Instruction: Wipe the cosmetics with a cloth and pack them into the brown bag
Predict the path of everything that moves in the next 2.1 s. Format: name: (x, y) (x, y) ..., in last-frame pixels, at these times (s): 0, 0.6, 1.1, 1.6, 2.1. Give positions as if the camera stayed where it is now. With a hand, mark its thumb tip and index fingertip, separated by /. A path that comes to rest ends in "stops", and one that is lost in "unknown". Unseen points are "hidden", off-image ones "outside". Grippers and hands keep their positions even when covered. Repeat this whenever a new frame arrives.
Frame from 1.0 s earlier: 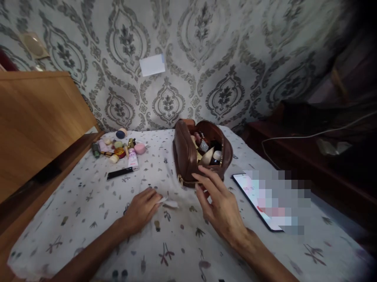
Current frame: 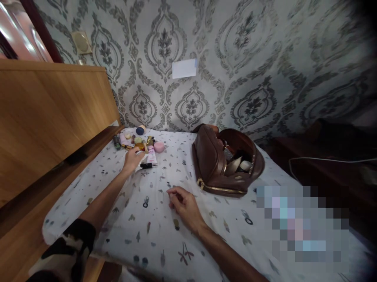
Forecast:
white wiping cloth: (140, 154) (133, 158) (148, 155) (146, 156) (143, 157)
left hand: (143, 152)/(141, 155) (152, 159)/(152, 156) (145, 152)/(146, 154) (144, 152)/(147, 151) (140, 153)/(146, 149)

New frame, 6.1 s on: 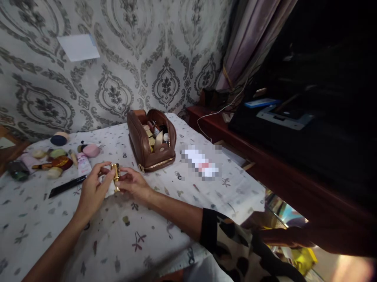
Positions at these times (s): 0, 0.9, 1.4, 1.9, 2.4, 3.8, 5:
white wiping cloth: (110, 188) (111, 194) (99, 193) (100, 200) (103, 197) (114, 188) (96, 177)
shiny gold cosmetic tube: (116, 176) (115, 190) (109, 189) (111, 187) (112, 185) (111, 175) (109, 181)
left hand: (113, 170)/(111, 165) (108, 176)/(113, 178) (100, 171)/(100, 175) (109, 174)/(112, 180) (110, 177)/(110, 184) (114, 179)/(106, 165) (99, 172)/(100, 173)
right hand: (111, 185)/(116, 171) (108, 195)/(104, 189) (110, 190)/(114, 183) (116, 184)/(120, 182) (114, 183)/(117, 181) (111, 188)/(116, 185) (109, 187)/(113, 185)

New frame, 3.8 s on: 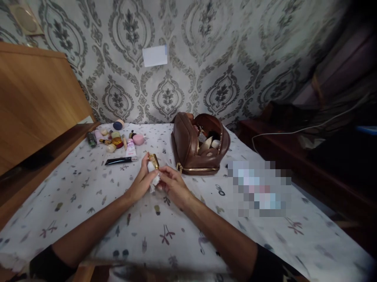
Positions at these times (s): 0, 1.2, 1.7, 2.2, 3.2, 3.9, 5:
white wiping cloth: (153, 175) (143, 160) (153, 168) (147, 164) hidden (148, 169) (144, 167)
left hand: (156, 167)/(151, 153) (148, 156)/(146, 158) (157, 166)/(153, 169) (151, 159)/(152, 163) unknown
right hand: (156, 172)/(157, 172) (155, 171)/(155, 172) (158, 169)/(159, 164) (156, 170)/(158, 163) (155, 172)/(156, 171) (153, 173)/(154, 178) (162, 166)/(164, 158)

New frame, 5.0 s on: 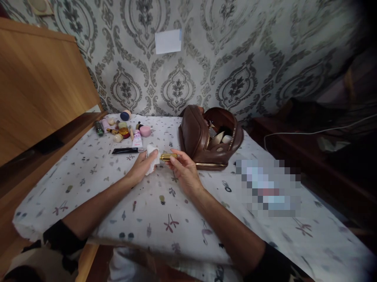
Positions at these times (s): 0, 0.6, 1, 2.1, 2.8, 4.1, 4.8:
white wiping cloth: (152, 158) (148, 154) (149, 157) hidden (208, 159) (218, 184) (218, 184)
shiny gold cosmetic tube: (168, 157) (166, 157) (160, 161) (161, 168) (242, 134) (235, 135) (211, 151)
left hand: (160, 150)/(157, 158) (153, 146)/(153, 159) (151, 144)/(152, 154) unknown
right hand: (170, 157)/(173, 150) (176, 154)/(175, 157) (164, 162)/(165, 159) (166, 160)/(164, 161) (266, 128)/(262, 125) (241, 129)/(232, 129) (225, 147)/(215, 150)

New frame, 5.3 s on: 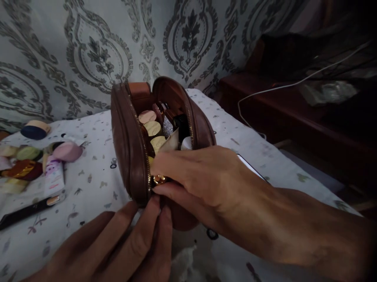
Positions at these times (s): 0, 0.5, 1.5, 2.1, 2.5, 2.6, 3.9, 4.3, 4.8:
white wiping cloth: (186, 261) (186, 261) (186, 261) (124, 240) (111, 246) (115, 244) (56, 238) (58, 247) hidden
shiny gold cosmetic tube: (158, 179) (153, 177) (153, 172) (153, 172) hidden hidden hidden hidden hidden
left hand: (146, 250)/(168, 221) (139, 243)/(168, 219) unknown
right hand: (158, 184)/(168, 202) (166, 184)/(174, 204) (178, 170)/(158, 178) (117, 273)/(67, 271) (82, 276)/(66, 275) (84, 271)/(85, 276) (90, 266)/(98, 281) (30, 245)/(12, 244) (15, 158)/(38, 153)

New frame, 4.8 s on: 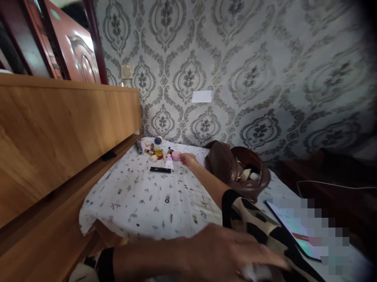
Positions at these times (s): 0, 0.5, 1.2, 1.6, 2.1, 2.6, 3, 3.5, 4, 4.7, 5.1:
white wiping cloth: (258, 272) (182, 163) hidden hidden (187, 177) (197, 178) (198, 183) (192, 181) (188, 181) (189, 177) (196, 181)
small pink lip gloss bottle: (152, 146) (152, 146) (153, 143) (154, 141) (192, 168) (201, 182) (198, 192) (196, 185) (190, 193) (190, 191) (198, 183)
left hand: outside/(281, 268) (181, 157)/(181, 161) (154, 149)/(155, 148) (156, 142)/(155, 141) (188, 176)/(191, 174) (196, 171)/(196, 170) (200, 179)/(201, 176) (191, 169)/(193, 171) (189, 171)/(189, 172) (193, 174)/(190, 171) (201, 185)/(199, 173)

